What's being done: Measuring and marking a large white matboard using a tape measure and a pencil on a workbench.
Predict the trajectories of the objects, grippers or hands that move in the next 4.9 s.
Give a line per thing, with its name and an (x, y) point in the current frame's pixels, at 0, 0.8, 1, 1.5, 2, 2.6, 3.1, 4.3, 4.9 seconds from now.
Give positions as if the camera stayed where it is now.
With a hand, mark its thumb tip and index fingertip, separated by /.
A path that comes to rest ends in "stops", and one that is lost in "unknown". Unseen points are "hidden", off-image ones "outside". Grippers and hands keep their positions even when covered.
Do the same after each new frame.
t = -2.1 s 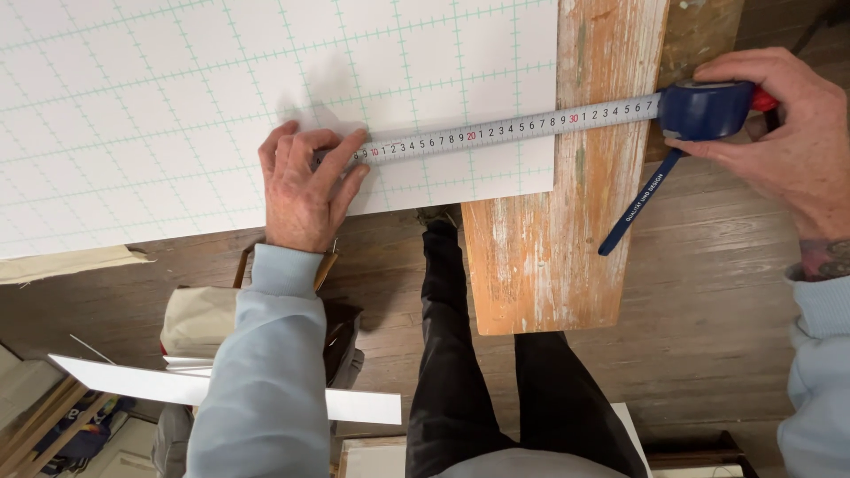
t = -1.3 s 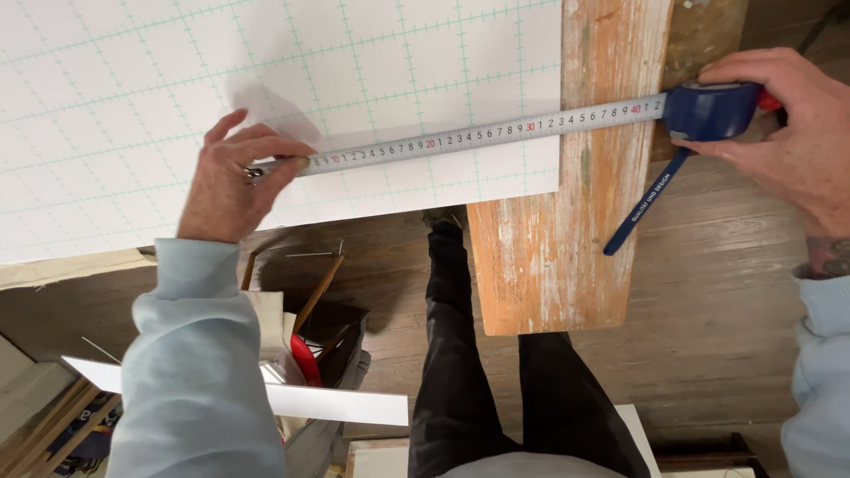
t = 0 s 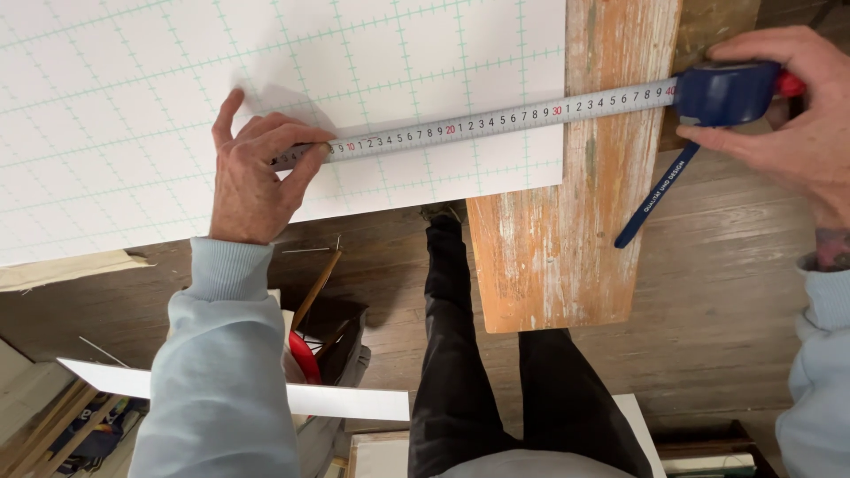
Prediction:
blue tape measure: (558, 112) (557, 109) (555, 109) (548, 109) (540, 116) (539, 160) (541, 168) (488, 168) (491, 168)
black pencil with red cap: (790, 86) (801, 80) (804, 79) (756, 148) (645, 132) (648, 178) (642, 182) (640, 170) (636, 168)
left hand: (326, 149)/(326, 147) (329, 149)/(325, 146) (327, 148)/(323, 145) (334, 147)/(330, 143) (338, 154)/(335, 152) (350, 190)/(346, 184) (354, 196)/(352, 190) (326, 197)/(322, 188) (357, 190)/(344, 186)
right hand: (687, 130)/(726, 59) (692, 118)/(755, 51) (691, 126)/(753, 35) (663, 124)/(692, 83) (587, 124)/(598, 108) (588, 167)/(599, 158) (581, 175)/(589, 148) (583, 166)/(591, 141) (577, 161)/(587, 140)

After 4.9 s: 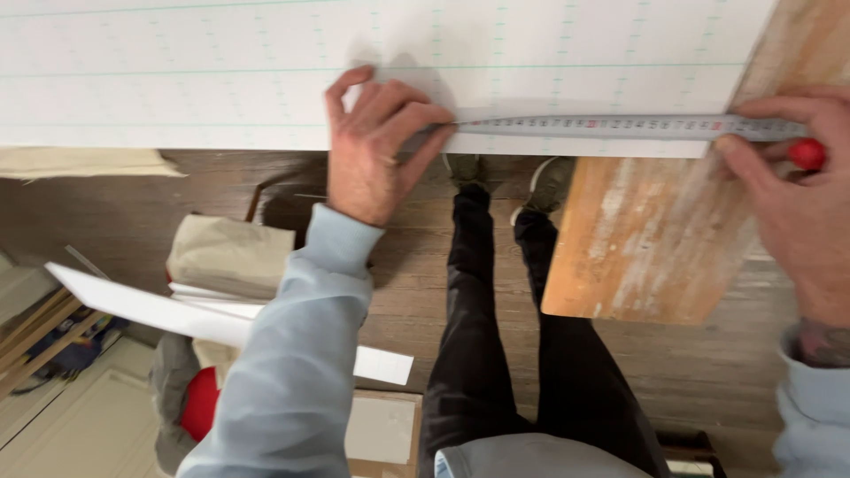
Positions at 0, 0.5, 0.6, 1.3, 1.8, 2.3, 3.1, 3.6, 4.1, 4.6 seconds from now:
blue tape measure: (624, 126) (671, 126) (672, 126) (605, 131) (608, 132) (582, 123) (579, 116) (586, 130) (582, 132) (582, 137)
black pencil with red cap: (806, 154) (811, 148) (809, 148) (807, 158) (814, 163) (826, 121) (805, 92) (809, 99) (814, 108) (807, 117)

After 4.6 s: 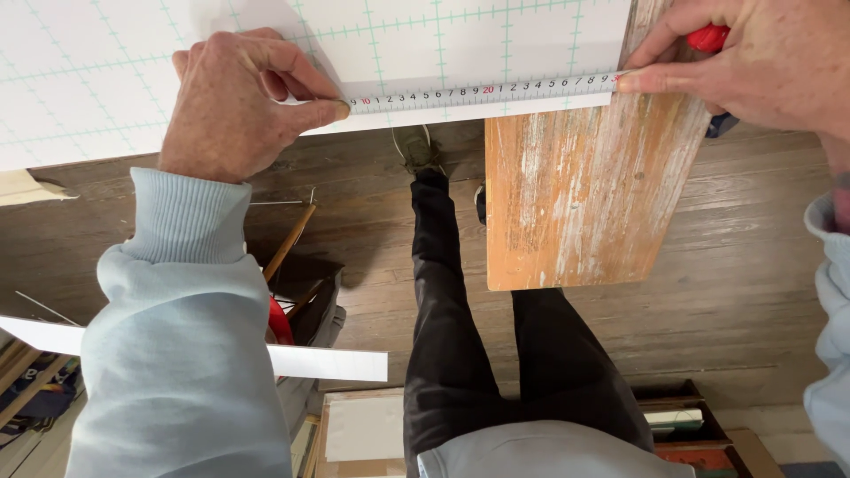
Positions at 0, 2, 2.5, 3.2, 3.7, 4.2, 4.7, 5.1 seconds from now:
blue tape measure: (485, 92) (486, 91) (480, 94) (491, 91) (482, 97) (484, 98) (489, 96) (503, 89)
black pencil with red cap: (707, 40) hidden hidden (721, 43) (707, 49) (710, 48) (715, 47) (725, 37)

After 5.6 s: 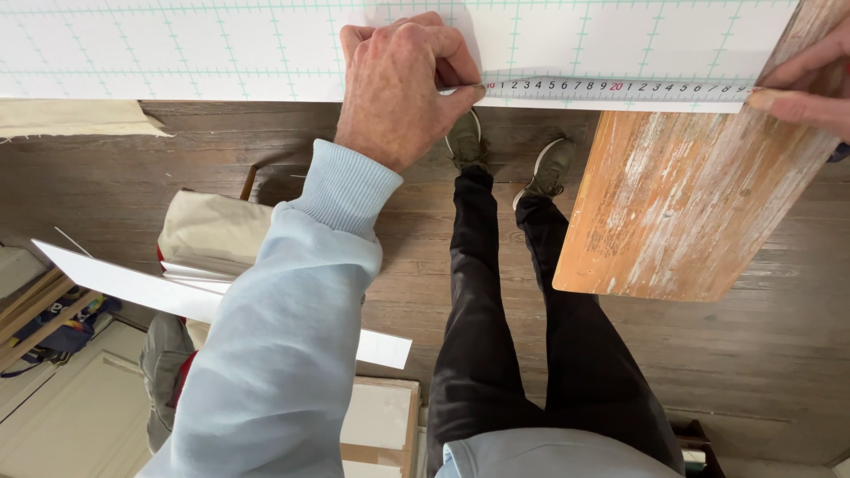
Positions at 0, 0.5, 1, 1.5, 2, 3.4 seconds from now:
blue tape measure: (615, 88) (614, 90) (609, 93) (612, 91) (659, 97) (783, 151)
left hand: (475, 90)/(462, 89) (474, 93)/(461, 91) (473, 95)/(457, 92) (472, 96)/(460, 92) (470, 99)/(460, 94) (477, 156)/(472, 145)
right hand: (761, 101)/(761, 97) (752, 109)/(768, 94) (754, 121)/(770, 89) (761, 106)/(770, 92) (769, 139)/(824, 85) outside

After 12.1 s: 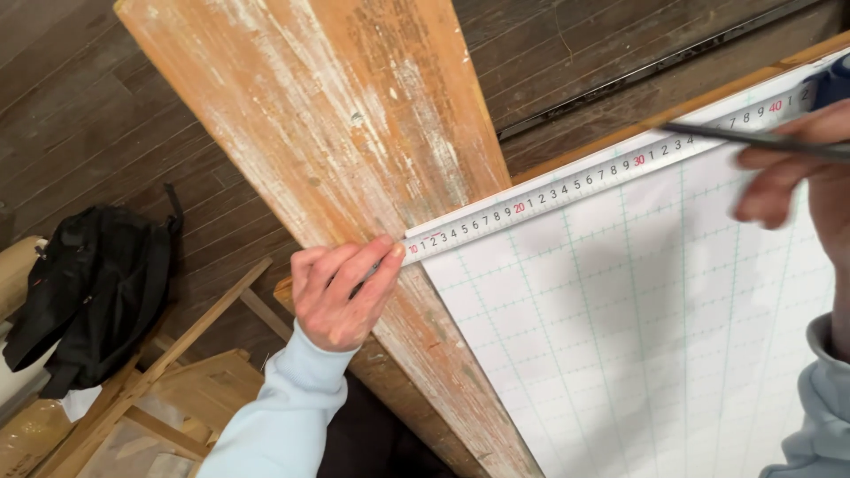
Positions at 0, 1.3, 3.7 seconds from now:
blue tape measure: (624, 166) (544, 207) (545, 210)
black pencil with red cap: hidden (702, 76) (756, 258)

